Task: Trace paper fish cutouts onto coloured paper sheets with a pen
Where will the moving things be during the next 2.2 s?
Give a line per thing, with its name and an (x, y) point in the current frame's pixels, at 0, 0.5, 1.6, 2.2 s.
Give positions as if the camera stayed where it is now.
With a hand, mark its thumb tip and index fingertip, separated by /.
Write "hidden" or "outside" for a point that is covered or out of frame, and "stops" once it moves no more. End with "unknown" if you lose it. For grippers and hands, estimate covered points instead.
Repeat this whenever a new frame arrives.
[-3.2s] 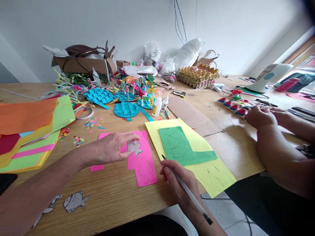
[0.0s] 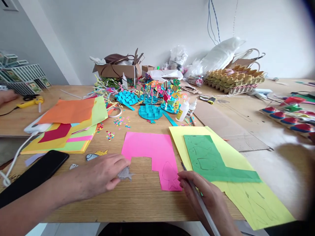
translucent ballpoint pen: (201, 202) (209, 197) (201, 193) (198, 196)
striped grey paper fish cutout: (124, 173) (161, 166) (159, 163) (155, 169)
left hand: (113, 175)/(128, 171) (156, 163)/(158, 165) (154, 161)/(157, 160) (149, 166)/(155, 168)
right hand: (184, 177)/(177, 177) (195, 176)/(186, 176) (189, 175)/(181, 175) (187, 177)/(177, 175)

